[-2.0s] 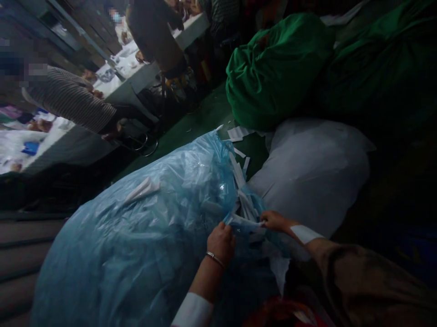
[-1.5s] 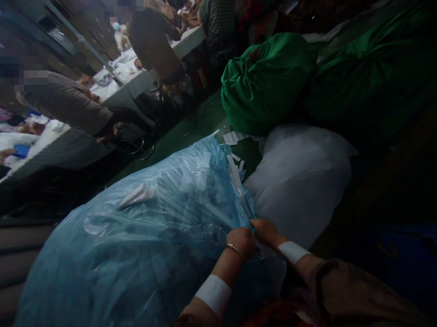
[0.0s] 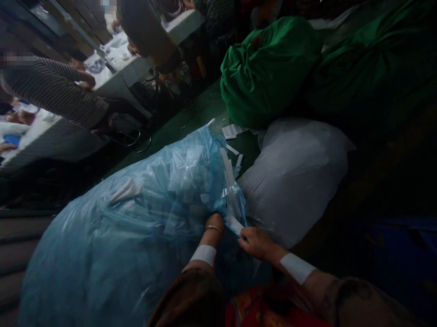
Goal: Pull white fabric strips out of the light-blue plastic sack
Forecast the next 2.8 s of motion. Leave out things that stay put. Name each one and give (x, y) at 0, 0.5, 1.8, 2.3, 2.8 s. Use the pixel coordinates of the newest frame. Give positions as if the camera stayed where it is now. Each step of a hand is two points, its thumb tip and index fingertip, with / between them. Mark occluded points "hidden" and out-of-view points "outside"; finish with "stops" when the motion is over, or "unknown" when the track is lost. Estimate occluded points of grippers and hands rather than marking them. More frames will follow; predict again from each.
light-blue plastic sack: (133, 232) (143, 228) (128, 249) (134, 245) (132, 257)
right hand: (240, 241)/(244, 244) (258, 234)/(255, 230) (256, 277)/(267, 282) (246, 309)/(243, 296) (219, 317)/(225, 320)

